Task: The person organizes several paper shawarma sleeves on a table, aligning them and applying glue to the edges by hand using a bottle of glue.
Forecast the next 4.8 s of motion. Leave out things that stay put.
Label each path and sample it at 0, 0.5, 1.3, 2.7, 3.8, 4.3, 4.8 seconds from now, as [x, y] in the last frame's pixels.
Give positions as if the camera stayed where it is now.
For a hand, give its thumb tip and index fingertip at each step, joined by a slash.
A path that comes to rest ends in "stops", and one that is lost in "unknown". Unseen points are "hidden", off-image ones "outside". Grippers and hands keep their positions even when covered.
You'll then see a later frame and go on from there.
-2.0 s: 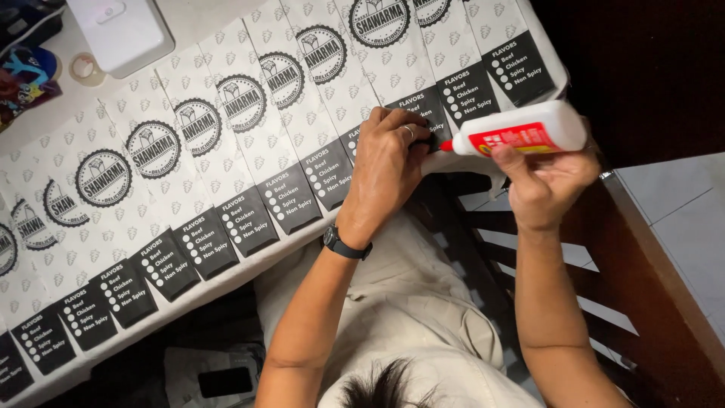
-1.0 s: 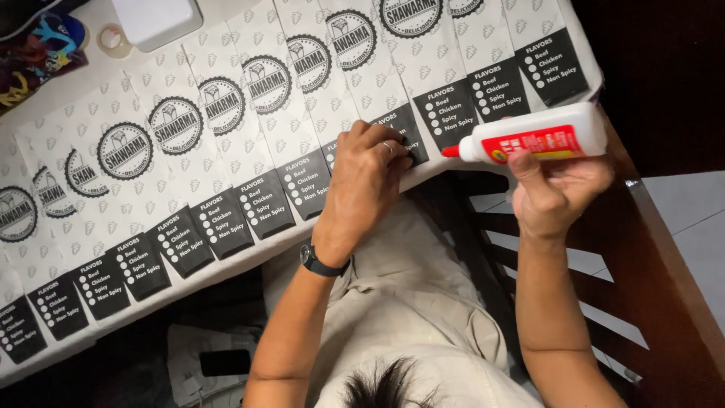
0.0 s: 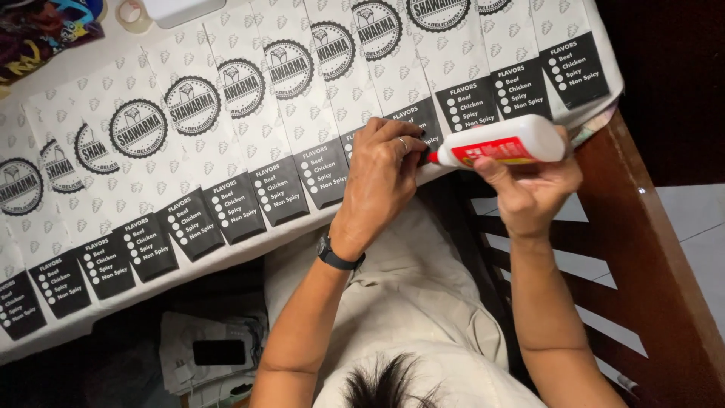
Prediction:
white glue bottle with red label and nozzle: [498, 144] [539, 130] [519, 138] [425, 169] [493, 150] [388, 181] [432, 164]
left hand: [420, 156]/[423, 152] [391, 162]/[425, 145] [413, 163]/[406, 156] [376, 198]/[369, 171] [342, 172]/[344, 165] [332, 218]/[329, 189] [335, 204]/[330, 187]
right hand: [475, 161]/[515, 135] [519, 139]/[536, 135] [503, 146]/[528, 126] [410, 188]/[443, 158] [476, 160]/[501, 141] [376, 201]/[405, 172] [412, 184]/[447, 152]

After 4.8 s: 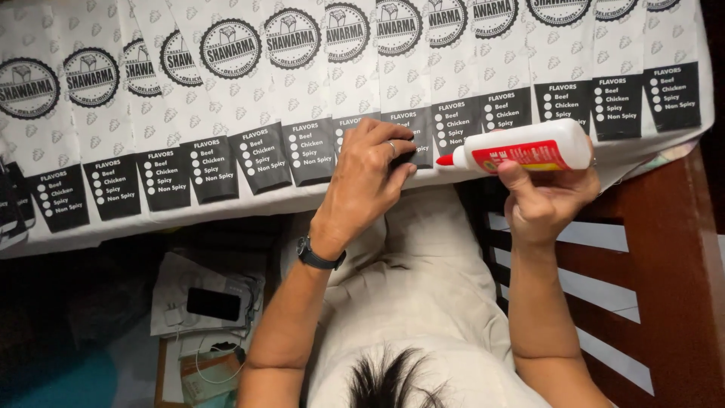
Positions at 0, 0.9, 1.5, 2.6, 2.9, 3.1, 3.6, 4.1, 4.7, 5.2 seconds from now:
white glue bottle with red label and nozzle: [521, 151] [538, 151] [461, 147] [455, 146] [429, 151] [411, 155] [448, 144] [356, 155] [393, 150] [391, 150]
left hand: [412, 169]/[415, 151] [387, 167]/[425, 141] [339, 167]/[354, 145] [357, 178]/[352, 141] [352, 168]/[353, 140] [342, 165]/[353, 142] [323, 163]/[333, 142] [305, 198]/[301, 140] [313, 179]/[299, 135] [290, 171]/[298, 132]
right hand: [494, 167]/[540, 142] [521, 157]/[571, 127] [444, 160]/[477, 140] [438, 164]/[478, 136] [412, 169]/[448, 143] [398, 170]/[431, 143] [431, 158]/[459, 137] [349, 174]/[371, 144] [383, 169]/[409, 141] [374, 167]/[403, 139]

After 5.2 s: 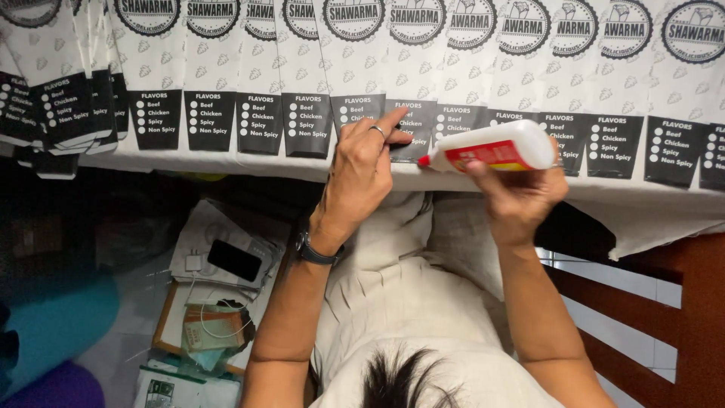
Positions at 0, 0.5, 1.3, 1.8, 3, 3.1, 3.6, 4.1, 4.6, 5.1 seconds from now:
white glue bottle with red label and nozzle: [492, 148] [450, 132] [448, 132] [411, 137] [419, 118] [402, 118] [353, 119] [383, 119] [343, 129] [387, 124]
left hand: [382, 146]/[406, 108] [359, 154]/[349, 87] [358, 155]/[341, 93] [339, 143]/[341, 95] [303, 136]/[284, 87] [309, 142]/[289, 92] [298, 165]/[278, 95] [304, 158]/[271, 90] [293, 151]/[270, 92] [266, 137]/[259, 109]
right hand: [470, 162]/[508, 140] [432, 151]/[467, 123] [432, 151]/[463, 121] [400, 156]/[426, 126] [408, 135]/[432, 103] [394, 137]/[417, 103] [352, 141]/[366, 105] [378, 142]/[396, 104] [338, 150]/[356, 117] [372, 141]/[406, 122]

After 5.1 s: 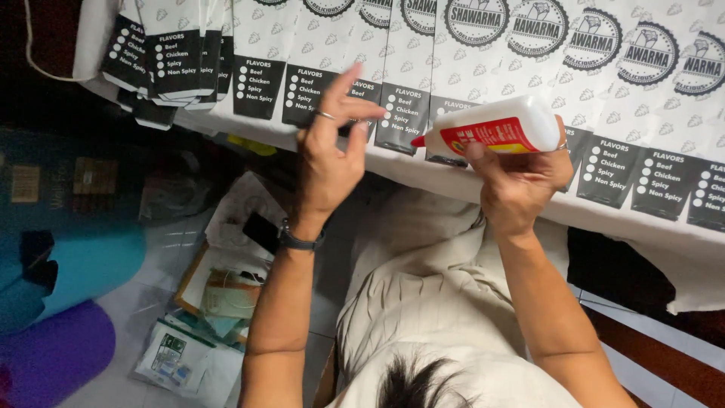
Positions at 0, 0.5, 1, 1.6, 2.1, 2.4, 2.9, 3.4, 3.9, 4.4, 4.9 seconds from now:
white glue bottle with red label and nozzle: [492, 128] [396, 112] [416, 108] [391, 107] [432, 110] [409, 95] [309, 79] [364, 82] [342, 92] [345, 72] [252, 67]
left hand: [360, 121]/[367, 91] [337, 138]/[323, 67] [345, 137]/[315, 65] [337, 129]/[343, 111] [321, 117]/[327, 64] [296, 100]/[271, 49] [287, 126]/[273, 68] [296, 116]/[267, 57] [283, 114]/[289, 87] [250, 94]/[212, 53] [241, 124]/[208, 64]
right hand: [472, 143]/[511, 129] [381, 133]/[406, 129] [399, 130]/[420, 113] [377, 127]/[399, 117] [417, 127]/[449, 106] [393, 117]/[424, 87] [300, 101]/[327, 95] [346, 106]/[367, 96] [328, 112]/[352, 100] [328, 97]/[349, 75] [237, 93]/[260, 76]

